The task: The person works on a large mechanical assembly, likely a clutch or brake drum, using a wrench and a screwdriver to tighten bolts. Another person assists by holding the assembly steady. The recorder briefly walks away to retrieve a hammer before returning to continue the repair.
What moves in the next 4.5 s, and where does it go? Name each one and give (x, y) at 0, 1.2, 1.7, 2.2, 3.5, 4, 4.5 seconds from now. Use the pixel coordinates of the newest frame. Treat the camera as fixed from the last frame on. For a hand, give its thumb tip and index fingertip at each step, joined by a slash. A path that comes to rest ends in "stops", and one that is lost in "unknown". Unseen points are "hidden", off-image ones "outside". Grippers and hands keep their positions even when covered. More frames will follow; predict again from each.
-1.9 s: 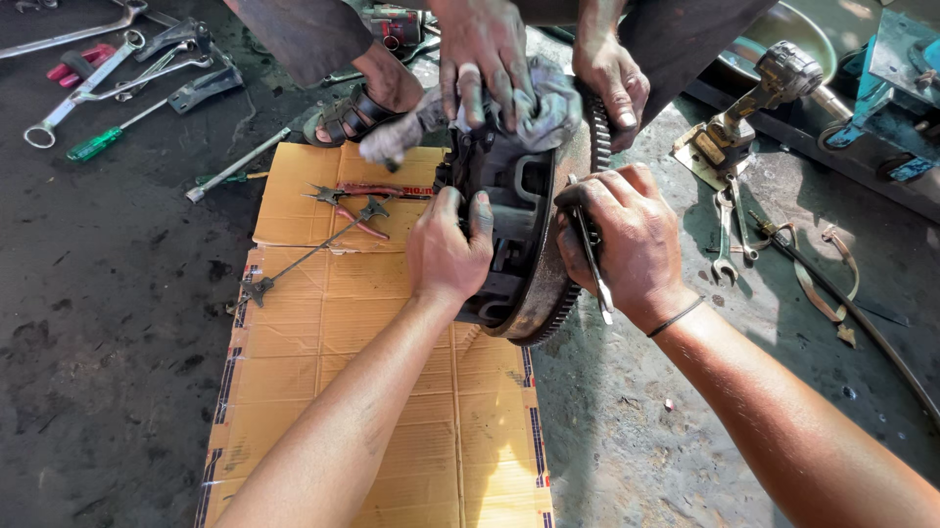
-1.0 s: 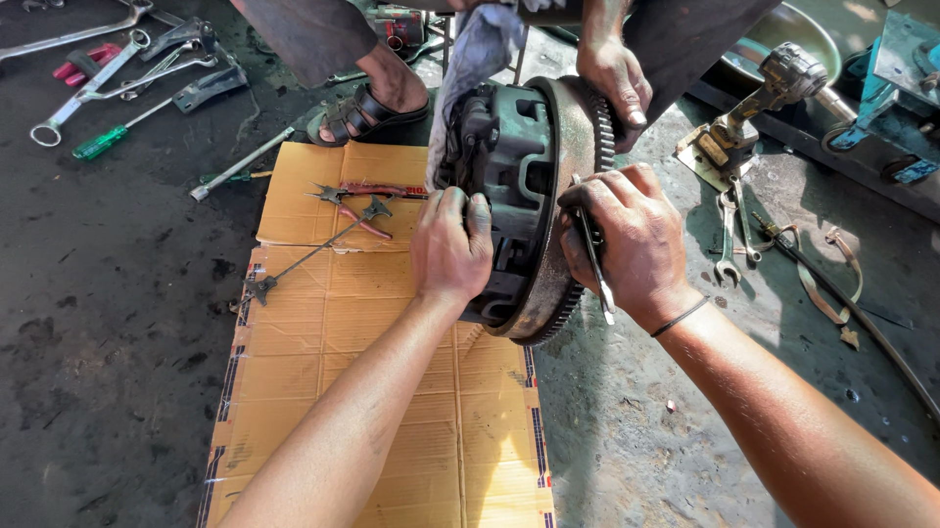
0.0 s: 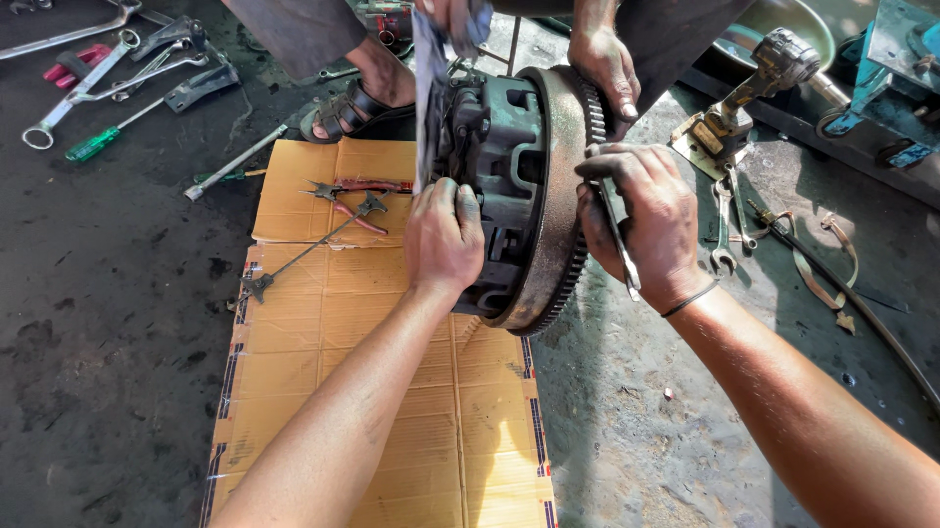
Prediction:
silver open-end wrench: (615, 227) (601, 231) (599, 235) (603, 225) (619, 220) (626, 238) (689, 195)
right hand: (592, 190)/(587, 163) (575, 200)/(572, 186) (572, 203)/(569, 190) (571, 197)/(570, 187) (575, 195)/(590, 183) (575, 207)/(587, 198) (625, 162)/(635, 158)

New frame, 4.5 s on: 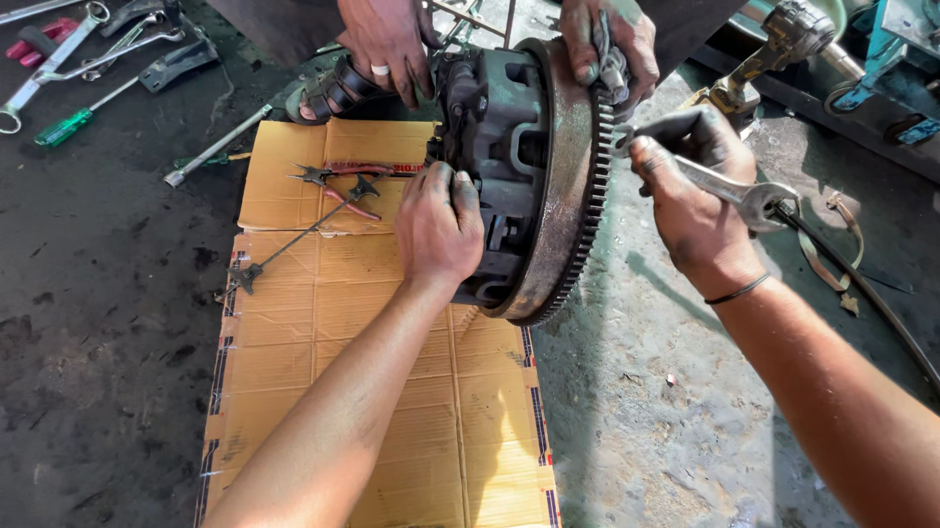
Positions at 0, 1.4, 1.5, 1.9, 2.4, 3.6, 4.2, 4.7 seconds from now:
silver open-end wrench: (708, 177) (651, 125) (645, 121) (637, 111) (627, 113) (558, 12) outside (588, 5)
right hand: (638, 142)/(649, 137) (593, 137)/(600, 129) (594, 135)/(600, 132) (598, 120)/(594, 126) (605, 111)/(599, 121) (548, 2)/outside outside outside

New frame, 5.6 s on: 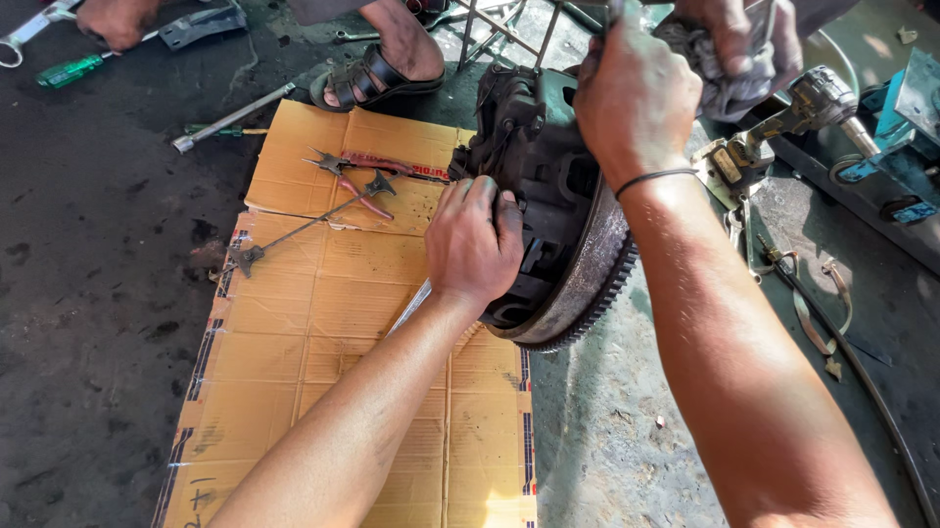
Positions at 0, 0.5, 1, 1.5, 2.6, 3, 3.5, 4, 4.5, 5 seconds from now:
silver open-end wrench: (613, 37) (613, 40) (615, 37) (622, 46) (662, 51) (622, 27) (598, 18) (614, 58) (616, 38) (627, 85)
right hand: (599, 40)/(619, 28) (610, 32)/(623, 25) (613, 25)/(620, 24) (602, 56)/(629, 45) (677, 27)/(675, 54) outside/(635, 3) (576, 20)/(608, 23) (595, 59)/(618, 57) (605, 34)/(610, 39) (610, 69)/(616, 85)

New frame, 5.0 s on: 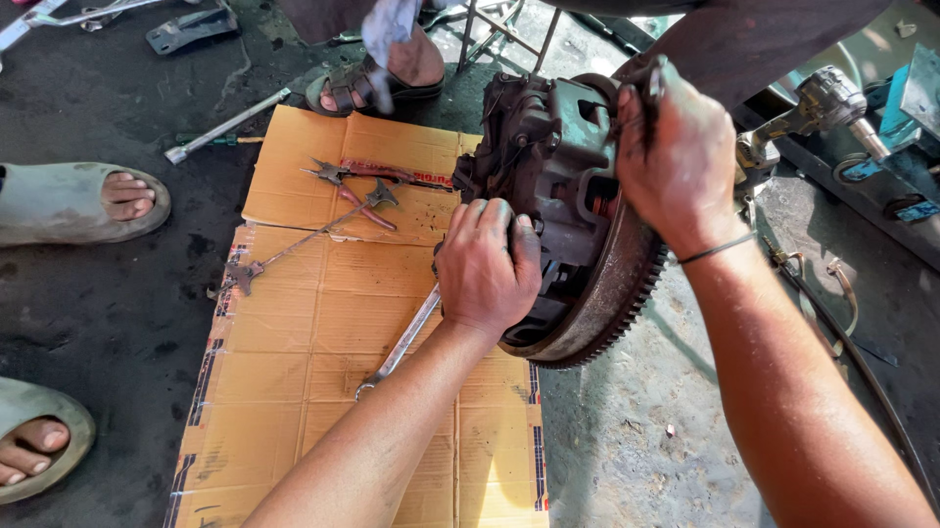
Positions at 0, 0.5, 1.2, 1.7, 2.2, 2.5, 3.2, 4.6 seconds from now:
silver open-end wrench: (648, 100) (614, 35) (782, 72) (711, 139) (694, 152) (693, 156) (706, 140) (671, 197)
clutch and toothed flywheel assembly: (567, 217) (567, 219) (576, 224) (591, 229) (587, 230) stops
right hand: (630, 83)/(636, 99) (604, 34)/(621, 31) (801, 61)/(775, 86) (682, 151)/(692, 134) (671, 155)/(680, 145) (670, 156)/(680, 149) (703, 136)/(716, 132) (661, 198)/(668, 189)

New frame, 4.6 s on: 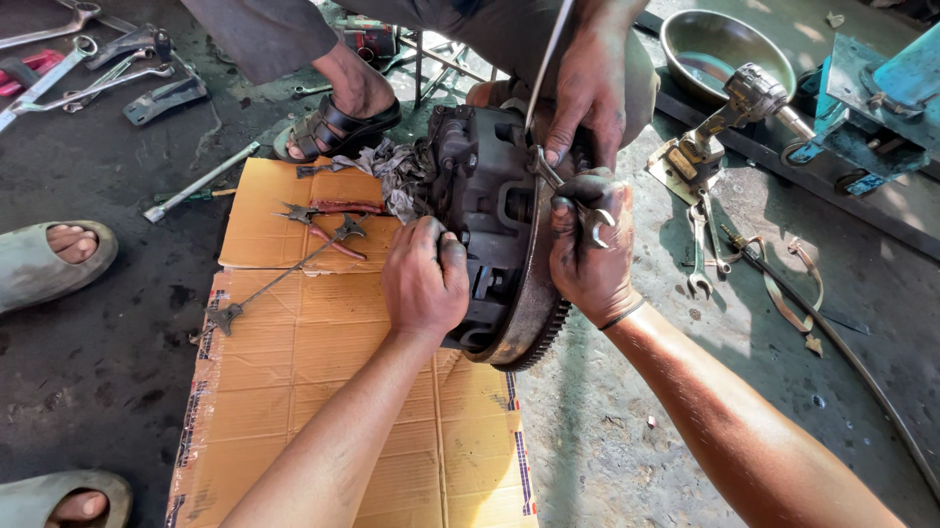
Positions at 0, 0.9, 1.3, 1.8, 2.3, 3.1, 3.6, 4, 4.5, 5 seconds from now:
silver open-end wrench: (573, 198) (570, 193) (574, 187) (620, 102) (637, 135) (579, 219) (582, 204) (575, 201) stops
clutch and toothed flywheel assembly: (505, 235) (505, 234) (506, 231) (506, 220) (503, 207) (512, 222) (510, 228) stops
right hand: (566, 200)/(569, 192) (562, 201)/(566, 192) (569, 197)/(571, 182) (619, 86)/(630, 84) (651, 124)/(632, 120) (613, 161)/(587, 179) (616, 144)/(581, 174) (607, 142)/(570, 176) (606, 141)/(588, 177) (606, 143)/(580, 173)

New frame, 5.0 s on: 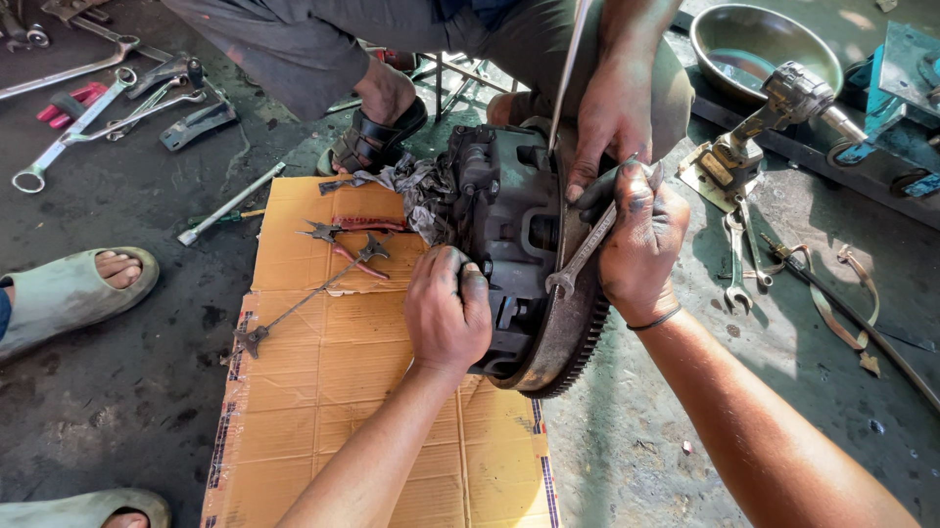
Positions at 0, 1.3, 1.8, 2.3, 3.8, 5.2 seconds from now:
silver open-end wrench: (601, 230) (594, 237) (592, 237) (593, 234) (593, 235) (571, 244)
right hand: (636, 169)/(607, 199) (630, 167)/(600, 192) (624, 169)/(591, 194) (623, 172)/(591, 193) (624, 171)/(590, 170) (580, 187)/(570, 179)

